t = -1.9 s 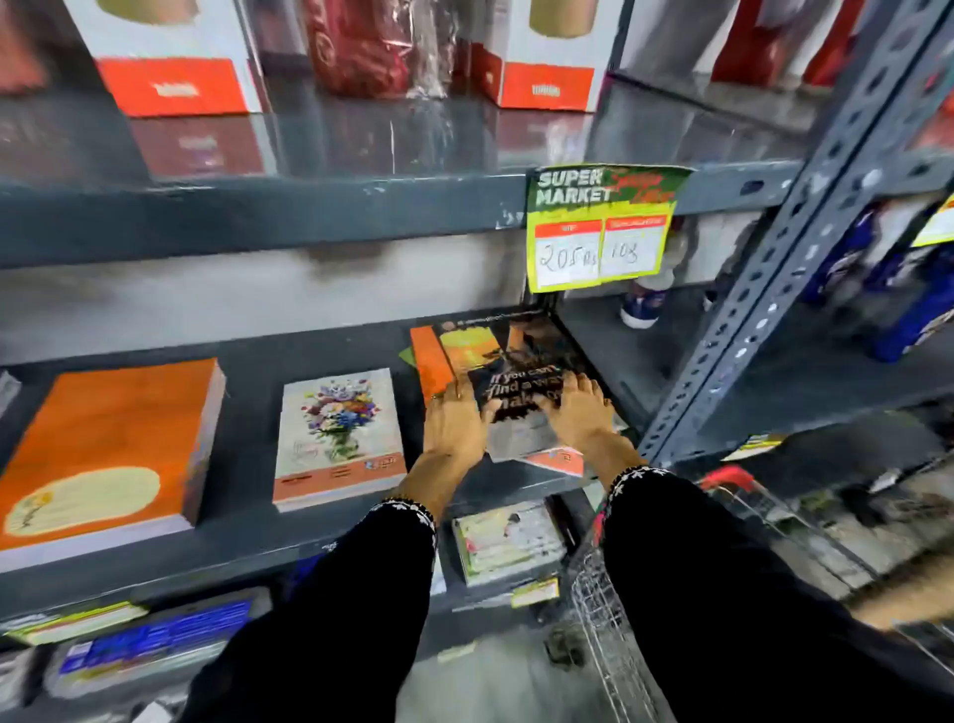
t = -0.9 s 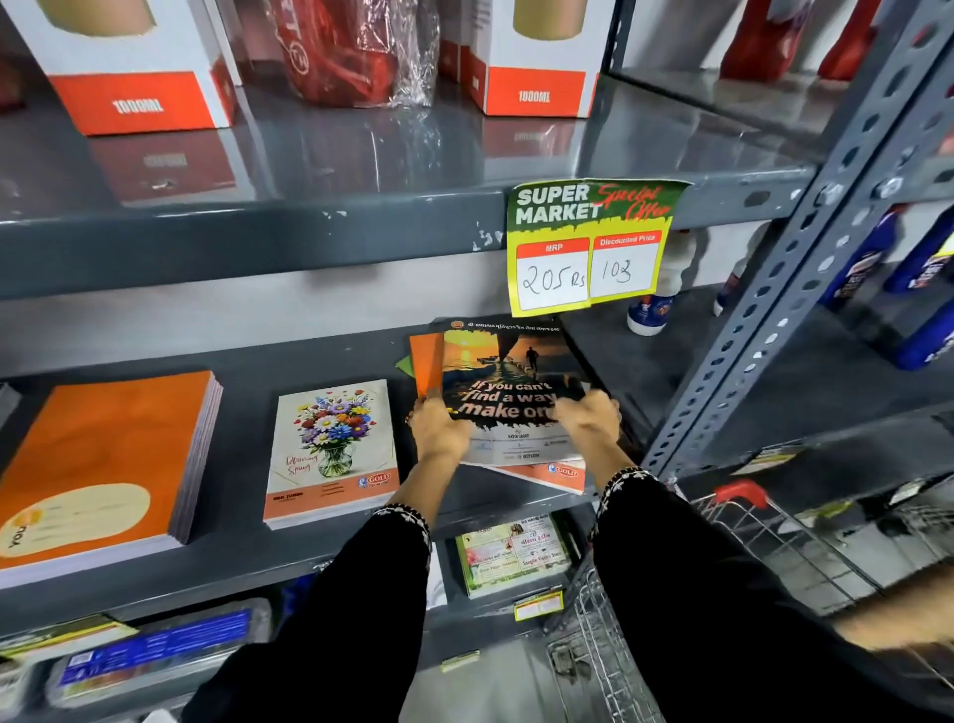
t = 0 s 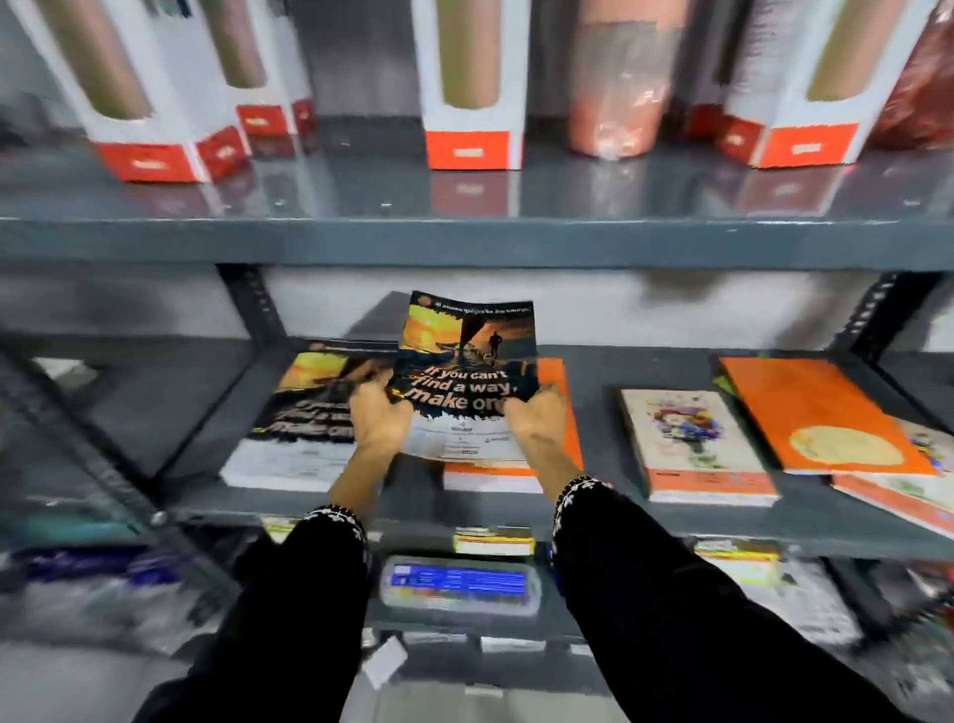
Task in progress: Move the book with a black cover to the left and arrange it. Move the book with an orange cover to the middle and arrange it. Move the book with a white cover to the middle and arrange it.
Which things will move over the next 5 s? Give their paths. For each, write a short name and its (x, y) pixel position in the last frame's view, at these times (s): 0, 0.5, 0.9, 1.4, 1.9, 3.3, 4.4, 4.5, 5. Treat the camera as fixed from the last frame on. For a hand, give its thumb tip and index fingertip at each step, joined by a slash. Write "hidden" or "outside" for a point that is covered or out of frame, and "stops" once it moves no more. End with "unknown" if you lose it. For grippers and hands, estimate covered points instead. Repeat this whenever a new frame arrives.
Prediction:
black-cover book with slogan: (465, 376) (346, 397) (349, 412) (341, 398) stops
orange-cover notebook: (817, 414) (817, 414) (817, 414) (817, 414) (857, 415) (557, 389) (515, 411) stops
white floral-cover notebook: (912, 480) (912, 480) (912, 480) (912, 480) (912, 480) (912, 480) (912, 480) (947, 473) (922, 469)
left hand: (398, 405)/(398, 370) (248, 430)/(267, 403) (260, 442)/(260, 432) (512, 391)/(498, 376) (805, 426)/(778, 418) (495, 421)/(494, 409) (672, 441)/(659, 409) (735, 448)/(721, 416) (865, 470)/(848, 469)
right hand: (506, 405)/(535, 397) (382, 417)/(388, 419) (368, 429)/(412, 405) (608, 383)/(615, 373) (906, 449)/(924, 440) (605, 453)/(611, 440) (795, 440)/(805, 443) (866, 450)/(874, 456) (950, 483)/outside

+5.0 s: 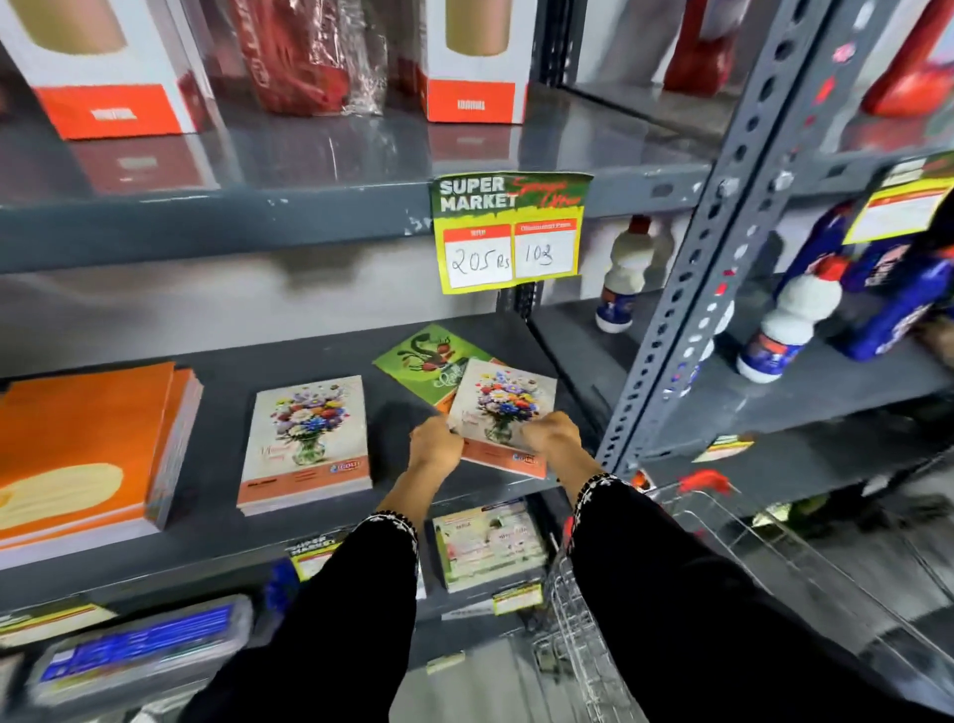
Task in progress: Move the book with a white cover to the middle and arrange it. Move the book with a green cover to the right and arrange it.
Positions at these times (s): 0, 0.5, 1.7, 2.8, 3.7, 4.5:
white floral-cover notebook: (502, 414) (445, 396) (300, 430) (276, 428) hidden hidden
green Coffee-cover notebook: (429, 365) (429, 365) (441, 368) (390, 368) (300, 421) (303, 425)
left hand: (449, 429)/(448, 429) (381, 416)/(404, 424) (385, 406)/(389, 404) (330, 402)/(339, 398) (239, 469)/(245, 468) (235, 472)/(252, 465)
right hand: (512, 424)/(537, 432) (475, 416)/(492, 409) (481, 372)/(482, 375) (425, 409)/(444, 405) (348, 473)/(351, 455) (365, 467)/(358, 456)

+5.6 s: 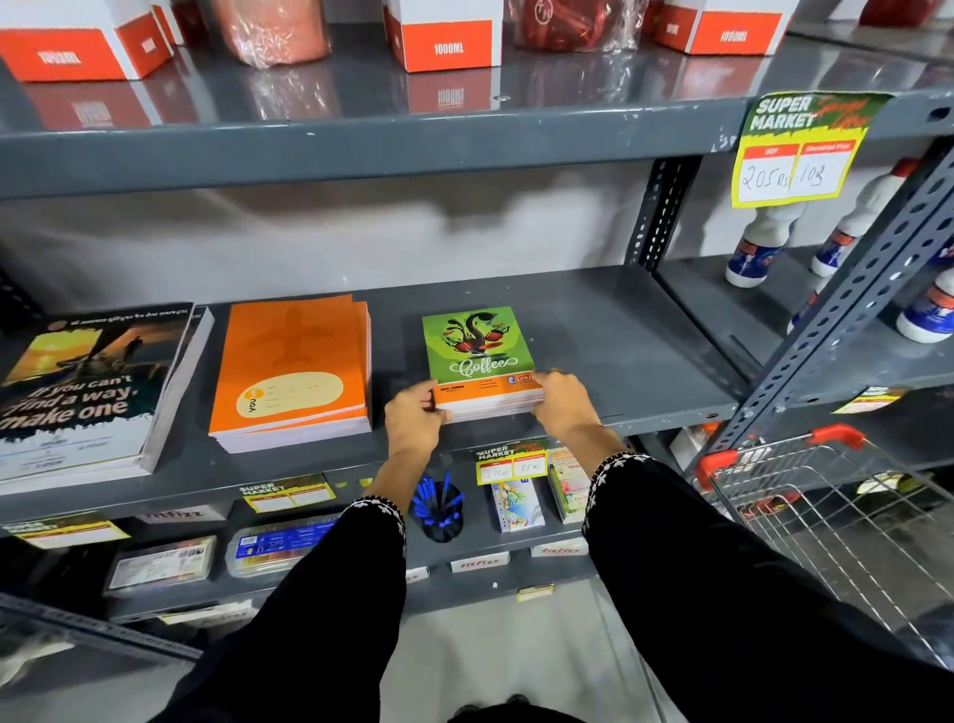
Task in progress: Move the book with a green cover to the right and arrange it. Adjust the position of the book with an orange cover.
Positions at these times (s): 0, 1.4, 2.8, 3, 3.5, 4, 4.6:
left hand: (447, 418)/(438, 383) (451, 411)/(436, 388) (341, 410)/(344, 373) (244, 431)/(245, 391) (199, 436)/(221, 414) (209, 432)/(223, 415) (207, 431)/(222, 419)
right hand: (540, 402)/(534, 379) (540, 397)/(536, 385) (447, 410)/(446, 359) (369, 427)/(369, 378) (362, 422)/(361, 393) (356, 414)/(367, 406) (351, 417)/(357, 396)

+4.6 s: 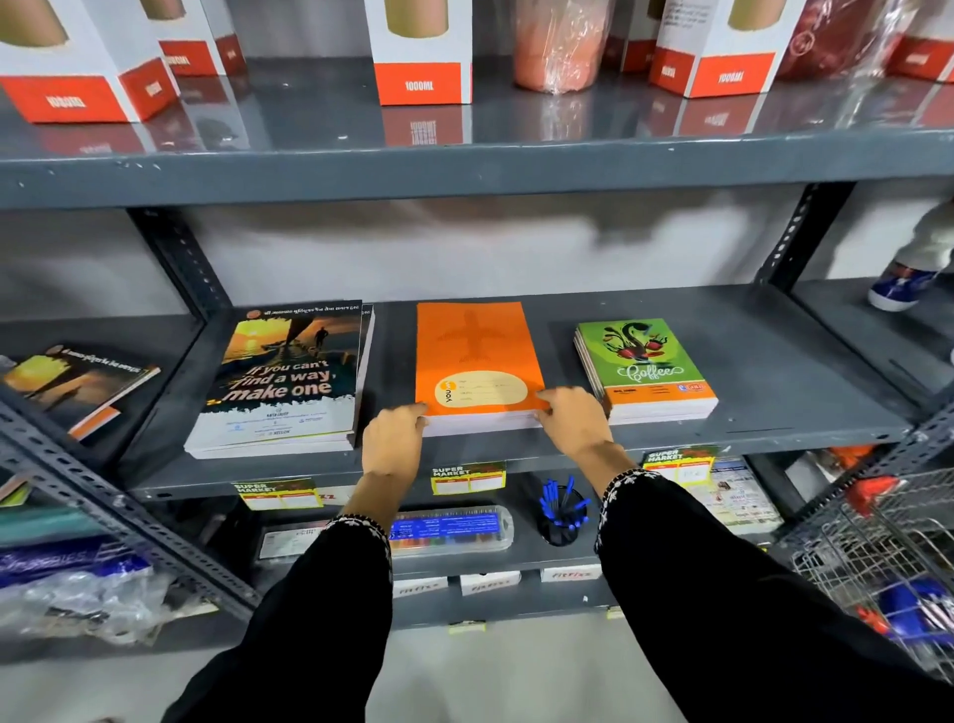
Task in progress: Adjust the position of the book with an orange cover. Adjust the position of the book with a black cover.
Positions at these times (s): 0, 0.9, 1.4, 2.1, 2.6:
left hand: (418, 413)/(423, 403) (207, 449)/(204, 425) (192, 442)/(202, 422) (181, 444)/(191, 456) (173, 451)/(187, 458)
right hand: (539, 410)/(537, 392) (340, 440)/(348, 400) (349, 429)/(352, 424) (353, 435)/(352, 430) (355, 434)/(355, 431)

